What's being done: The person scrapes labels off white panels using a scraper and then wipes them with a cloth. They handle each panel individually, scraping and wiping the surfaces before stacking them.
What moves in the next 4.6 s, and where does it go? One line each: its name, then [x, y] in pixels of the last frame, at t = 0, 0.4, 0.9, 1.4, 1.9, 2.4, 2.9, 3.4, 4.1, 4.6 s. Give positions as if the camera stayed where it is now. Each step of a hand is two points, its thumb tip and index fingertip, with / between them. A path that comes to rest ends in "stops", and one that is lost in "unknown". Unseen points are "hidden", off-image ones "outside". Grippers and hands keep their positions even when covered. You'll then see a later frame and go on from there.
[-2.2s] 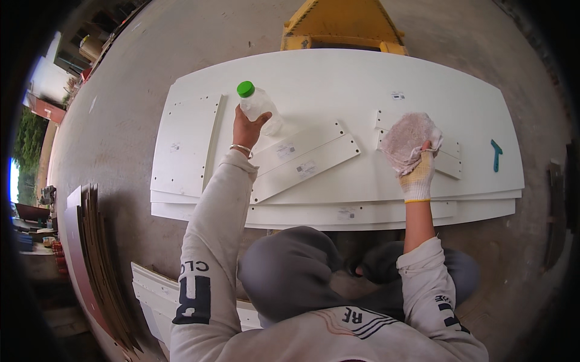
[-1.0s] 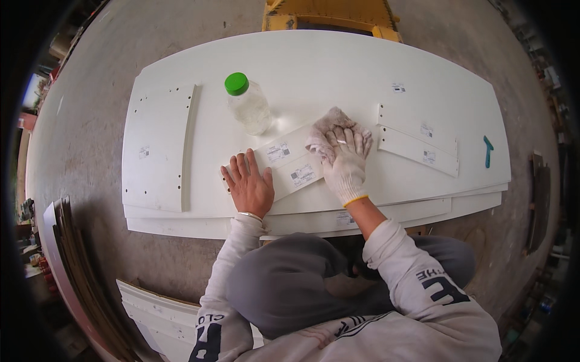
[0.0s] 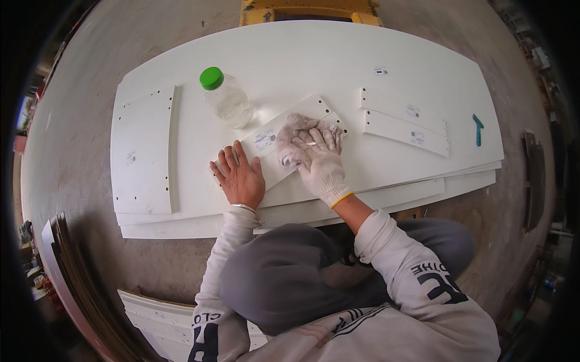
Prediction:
stained pinkish cloth: [304, 138] [314, 141] [292, 153] [332, 111] [331, 120] [285, 149] [329, 145] [355, 135] [231, 190] [221, 183]
left hand: [255, 161]/[235, 143] [255, 160]/[234, 142] [255, 160]/[235, 142] [257, 159]/[236, 139] [260, 164]/[245, 141] [258, 163]/[241, 141] [258, 162]/[243, 140] [265, 161]/[244, 140] [357, 141]/[335, 112] [354, 145]/[333, 116]
right hand: [300, 153]/[303, 133] [304, 157]/[312, 135] [291, 170]/[294, 146] [326, 130]/[332, 116] [312, 145]/[313, 129] [290, 162]/[290, 145] [323, 169]/[327, 147] [351, 155]/[346, 160] [251, 203]/[230, 195] [235, 197]/[218, 183]

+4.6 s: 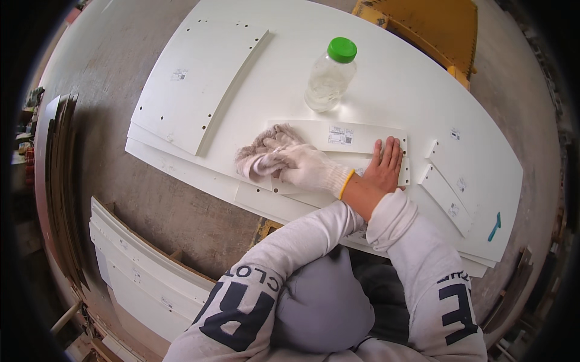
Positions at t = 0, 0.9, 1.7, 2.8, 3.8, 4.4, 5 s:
stained pinkish cloth: [267, 152] [289, 132] [273, 155] [281, 158] [277, 173] [298, 142] [295, 164]
left hand: [402, 185]/[400, 149] [409, 181]/[407, 147] stops
right hand: [274, 174]/[263, 149] [296, 164]/[280, 141] [287, 182]/[269, 160] [298, 180]/[276, 164] [293, 194]/[276, 182] [312, 160]/[293, 141] [333, 173]/[316, 149]

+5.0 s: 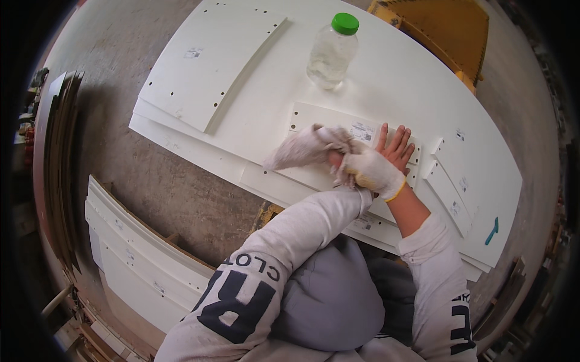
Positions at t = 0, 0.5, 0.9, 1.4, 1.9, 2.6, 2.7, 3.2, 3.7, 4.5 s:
stained pinkish cloth: [308, 147] [398, 151] [372, 149] [410, 158] [413, 150] [399, 127] [388, 127] [387, 124] [394, 144] [392, 131]
left hand: [408, 173]/[415, 146] [291, 126]/[301, 102] [293, 132]/[301, 107] [291, 130]/[300, 106] [292, 131]/[303, 107] [293, 131]/[300, 107] [292, 131]/[299, 107] [305, 132]/[311, 108] [343, 147]/[352, 124] [340, 145]/[346, 122]
right hand: [345, 157]/[329, 134] [391, 167]/[395, 154] [347, 163]/[357, 143] [377, 168]/[388, 154] [390, 157]/[404, 145] [380, 138]/[390, 120] [375, 141]/[385, 122] [374, 140]/[384, 120] [384, 156]/[392, 141] [371, 136]/[386, 125]

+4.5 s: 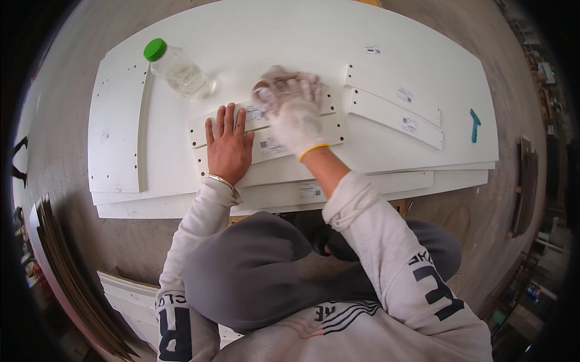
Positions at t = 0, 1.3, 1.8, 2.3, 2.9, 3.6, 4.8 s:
stained pinkish cloth: [286, 90] [335, 125] [219, 181] [407, 145] [440, 135] [446, 133] [401, 83]
narrow white labeled panel: [254, 114] [254, 114] [254, 114] [254, 114] [254, 114] hidden [145, 317]
narrow white labeled panel: [270, 146] [270, 146] [270, 146] [270, 146] [264, 147] [260, 112] [164, 302]
left hand: [243, 136]/[236, 113] [227, 141]/[222, 106] [226, 146]/[223, 105] [237, 147]/[237, 108] [263, 168]/[261, 137] [255, 130]/[257, 93] [161, 297]/[157, 308]
right hand: [266, 109]/[279, 88] [319, 150]/[333, 122] [226, 203]/[213, 183] [402, 151]/[399, 147] [464, 133]/[457, 116] [462, 131]/[460, 115] [415, 62]/[400, 57]

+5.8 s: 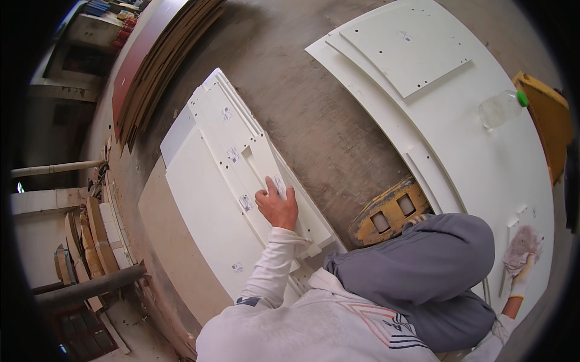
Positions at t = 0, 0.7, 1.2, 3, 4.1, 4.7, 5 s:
stained pinkish cloth: [521, 249] [519, 260] [517, 268] [502, 299] [480, 291] [501, 290] [515, 273]
narrow white labeled panel: [276, 184] [282, 184] [286, 191] hidden hidden hidden hidden
narrow white labeled panel: [524, 216] [524, 216] [524, 216] [524, 216] [473, 181] [482, 189] [480, 189]
narrow white labeled panel: [511, 231] [511, 231] [511, 231] [511, 231] [468, 200] [477, 206] [478, 209]
left hand: [289, 185]/[266, 176] [270, 145]/[251, 129] [271, 150]/[255, 137] [338, 112]/[343, 92] [462, 183]/[480, 173] [475, 209]/[491, 192] [480, 218]/[495, 201]
right hand: [535, 249]/[531, 242] [532, 261]/[530, 253] [531, 269]/[530, 261] [506, 314]/[509, 304] [480, 310]/[485, 296] [506, 307]/[507, 294] [523, 288]/[522, 275]

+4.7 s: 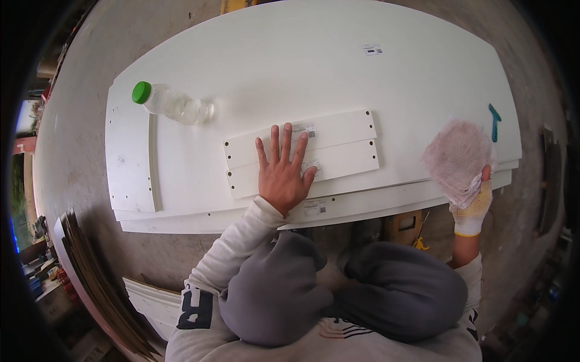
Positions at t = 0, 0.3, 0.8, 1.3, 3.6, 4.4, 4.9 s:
stained pinkish cloth: [458, 160] [451, 130] [429, 125] [414, 128] [434, 135] [338, 143] [325, 144]
narrow white labeled panel: [306, 167] [308, 168] [309, 167] [300, 172] [322, 180] stops
left hand: [311, 168]/[303, 133] [327, 166]/[318, 131] [348, 178]/[340, 145] [304, 187]/[271, 157] [257, 155]/[235, 134] [295, 157]/[276, 127] [292, 155]/[275, 125]
right hand: [486, 168]/[473, 150] [482, 132]/[464, 118] [463, 118]/[442, 107] [445, 118]/[423, 108] [412, 144]/[413, 134] [338, 155]/[347, 137] [321, 158]/[328, 136]

